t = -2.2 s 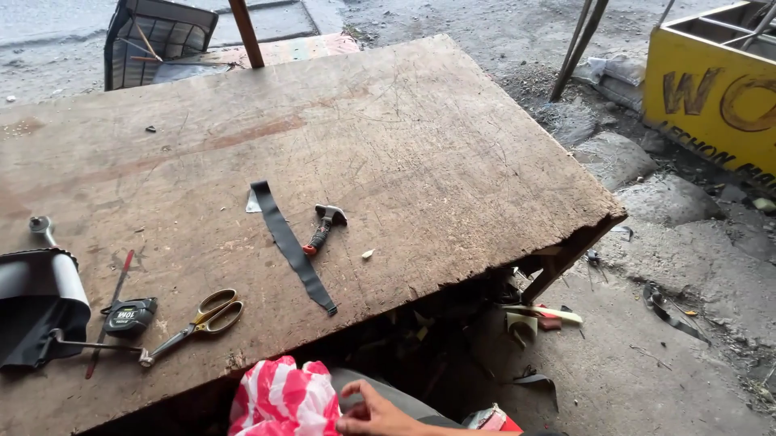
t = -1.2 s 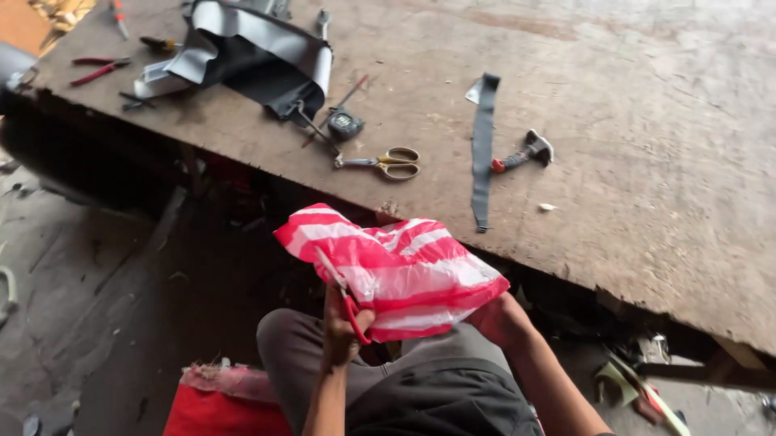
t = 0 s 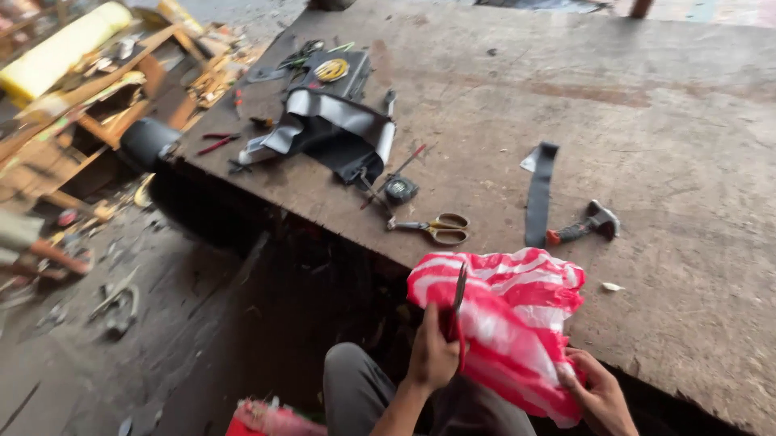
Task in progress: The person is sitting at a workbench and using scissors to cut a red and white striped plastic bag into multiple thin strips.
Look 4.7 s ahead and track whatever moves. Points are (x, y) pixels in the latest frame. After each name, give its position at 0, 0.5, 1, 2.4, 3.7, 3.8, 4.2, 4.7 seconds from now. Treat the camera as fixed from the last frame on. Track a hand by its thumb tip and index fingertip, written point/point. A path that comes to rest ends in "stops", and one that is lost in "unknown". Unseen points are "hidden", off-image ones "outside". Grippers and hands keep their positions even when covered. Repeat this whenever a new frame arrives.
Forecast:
red and white striped plastic bag: (503, 321) (559, 269) (498, 290) (482, 264) (488, 274) (490, 274) (488, 275) (494, 281)
red-handled scissors: (457, 317) (437, 305) (410, 357) (475, 409) (481, 421) (480, 422) (478, 425) (482, 405)
left hand: (465, 340)/(459, 314) (458, 324)/(438, 301) (434, 352)/(412, 350) outside/(483, 419) outside/(489, 422) outside/(488, 423) outside/(487, 417) (486, 433)/(486, 407)
right hand: (561, 370)/(556, 360) (593, 351)/(599, 338) (528, 349)/(536, 371) (506, 322)/(507, 329) (520, 339)/(516, 343) (522, 339)/(519, 343) (518, 348)/(516, 350) (506, 368)/(506, 374)

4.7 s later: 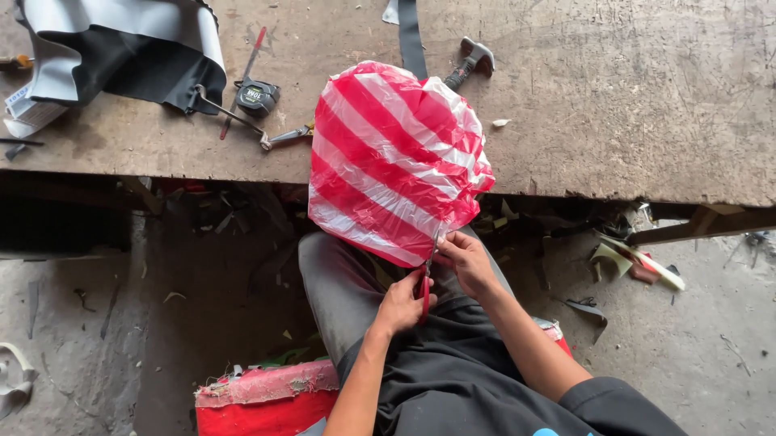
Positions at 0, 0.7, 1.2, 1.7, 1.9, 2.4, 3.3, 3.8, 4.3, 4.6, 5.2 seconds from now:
red and white striped plastic bag: (398, 160) (413, 168) (423, 166) (425, 166) (421, 165) (415, 159) (420, 158) (420, 162) (417, 165) stops
red-handled scissors: (427, 279) (437, 280) (454, 267) (461, 269) (446, 276) (426, 269) (441, 255) (460, 241) (474, 232) (476, 232) (494, 222)
left hand: (438, 300)/(431, 279) (443, 300)/(432, 298) (463, 290)/(451, 286) (474, 295)/(461, 284) (457, 301)/(443, 289) (436, 292)/(426, 280) (446, 274)/(434, 271) (463, 265)/(452, 261) (475, 255)/(467, 254) (478, 253)/(470, 251) (495, 237)/(486, 232)
right hand: (437, 238)/(438, 243) (463, 232)/(471, 211) (479, 232)/(514, 199) (494, 235)/(532, 197) (488, 224)/(535, 193) (457, 211)/(481, 197) (467, 224)/(498, 197) (471, 244)/(505, 210) (475, 256)/(506, 223) (479, 267)/(509, 232) (485, 284)/(512, 242)

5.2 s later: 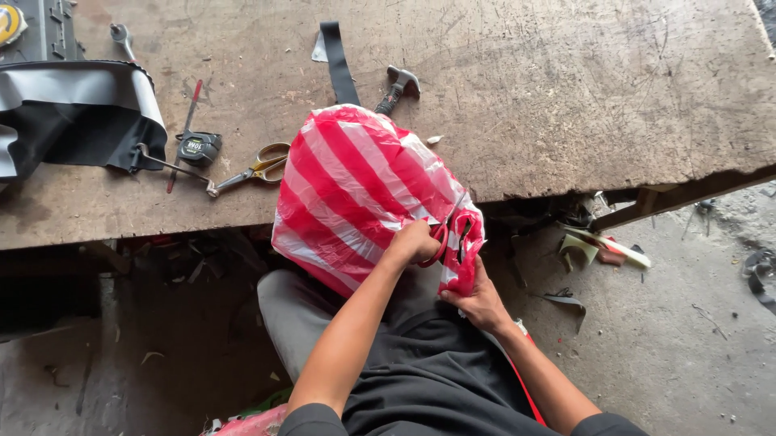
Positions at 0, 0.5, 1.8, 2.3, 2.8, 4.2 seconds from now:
red and white striped plastic bag: (364, 194) (367, 192) (363, 202) (363, 204) (366, 204) (367, 217)
red-handled scissors: (439, 235) (453, 228) (446, 270) (452, 250) (463, 238) (365, 321)
striped plastic bag handle offcut: hidden (473, 255) (499, 235) (528, 243) (527, 244) (446, 289)
left hand: (441, 250)/(435, 245) (445, 237)/(439, 225) (449, 304)/(452, 272) (455, 274)/(457, 258) (467, 259)/(467, 249) (387, 339)/(384, 305)
right hand: (442, 295)/(461, 250) (458, 300)/(473, 252) (482, 196)/(483, 183) (491, 225)/(486, 175) (507, 234)/(504, 169) (395, 191)/(406, 155)

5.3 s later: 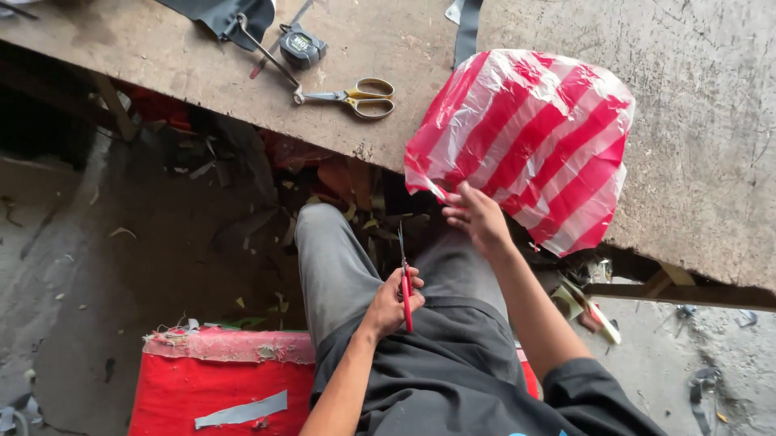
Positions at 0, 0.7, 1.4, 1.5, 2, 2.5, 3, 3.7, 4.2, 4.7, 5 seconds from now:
red and white striped plastic bag: (527, 143) (516, 134) (462, 96) (440, 102) (413, 125) (395, 135) (388, 133) (383, 143) (396, 150) (414, 159) (424, 158)
red-handled scissors: (405, 281) (411, 284) (403, 282) (403, 284) (397, 277) (426, 297) (451, 274) (425, 269) (408, 270) (396, 260) (391, 262)
left hand: (424, 301)/(418, 276) (425, 306)/(421, 277) (415, 299)/(414, 271) (415, 300)/(414, 273) (415, 293)/(407, 267) (445, 320)/(451, 292) (467, 304)/(479, 268) (452, 276)/(449, 250) (432, 269)/(429, 252) (425, 267)/(420, 255) (418, 268)/(413, 257)
right hand: (464, 184)/(460, 186) (549, 121)/(569, 118) (500, 73)/(500, 25) (510, 79)/(520, 40) (460, 200)/(461, 181) (405, 196)/(410, 196) (407, 212)/(418, 213) (405, 235)/(416, 231) (419, 253)/(426, 247) (450, 266)/(453, 258) (461, 274)/(466, 267)

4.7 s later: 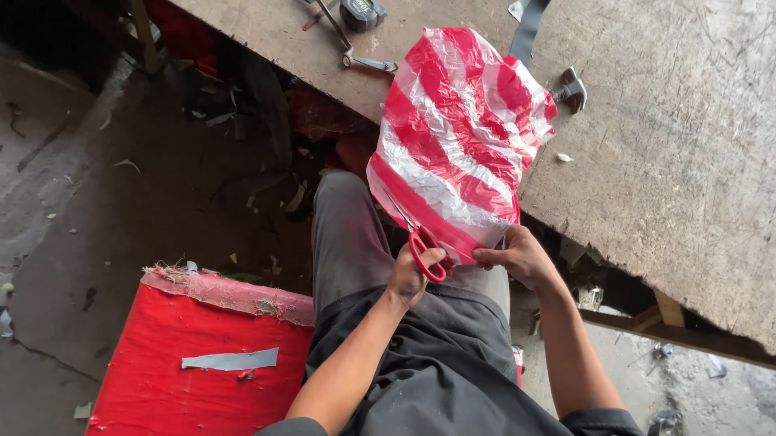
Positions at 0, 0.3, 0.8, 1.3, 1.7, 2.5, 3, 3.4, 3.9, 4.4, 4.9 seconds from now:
red and white striped plastic bag: (458, 143) (467, 144) (470, 154) (474, 154) (473, 150) (479, 158) (473, 157) (475, 161) (477, 161) (491, 161) (489, 161)
red-handled scissors: (417, 240) (413, 241) (428, 285) (425, 294) (409, 299) (430, 280) (439, 261) (450, 248) (461, 234) (477, 214) (500, 192)
left hand: (446, 252)/(442, 241) (438, 252)/(434, 240) (448, 304)/(449, 295) (435, 319)/(436, 303) (425, 324)/(420, 308) (441, 304)/(434, 293) (448, 292)/(443, 285) (457, 275)/(454, 267) (464, 261)/(460, 255) (477, 238)/(471, 236) (499, 220)/(488, 217)
right hand: (472, 255)/(476, 249) (480, 266)/(485, 260) (524, 240)/(512, 230) (495, 266)/(483, 254) (467, 252)/(462, 257) (459, 271)/(464, 269) (449, 289)/(452, 286) (448, 299)/(451, 301) (453, 307)/(455, 309) (458, 316)/(462, 319) (448, 327)/(452, 328)

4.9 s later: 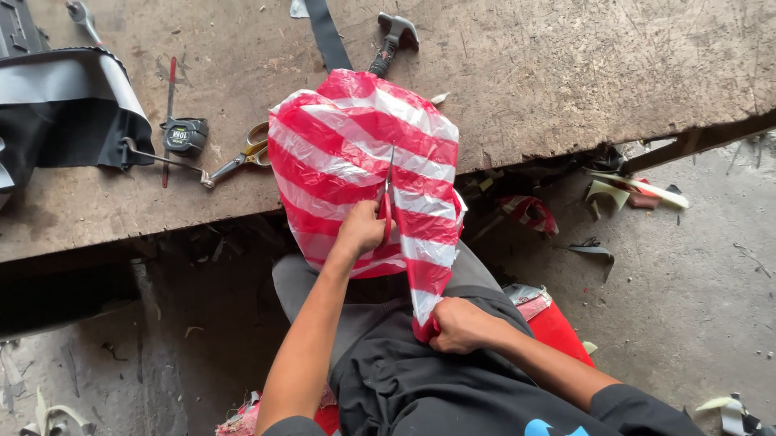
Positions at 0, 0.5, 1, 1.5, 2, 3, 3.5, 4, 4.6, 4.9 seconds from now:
red and white striped plastic bag: (364, 176) (366, 179) (361, 182) (354, 139) (362, 142) (361, 155) (378, 148) (386, 146) (381, 160) (378, 161)
red-handled scissors: (387, 200) (383, 214) (258, 177) (263, 220) (394, 296) (394, 281) (399, 289) (395, 285) (386, 285) (386, 282)
left hand: (401, 226)/(396, 226) (387, 245)/(382, 246) (291, 185)/(264, 190) (288, 205)/(287, 216) (414, 306)/(410, 287) (414, 288)/(406, 269) (411, 304)/(406, 276) (412, 297)/(407, 275) (408, 299)/(407, 293) (408, 298)/(409, 296)
right hand: (429, 347)/(439, 339) (449, 332)/(447, 311) (427, 185)/(430, 188) (409, 171)/(427, 154) (371, 204)/(376, 206) (405, 226)/(412, 223) (428, 222)/(426, 225) (434, 223)/(430, 220) (431, 254)/(425, 254) (427, 270)/(430, 264)

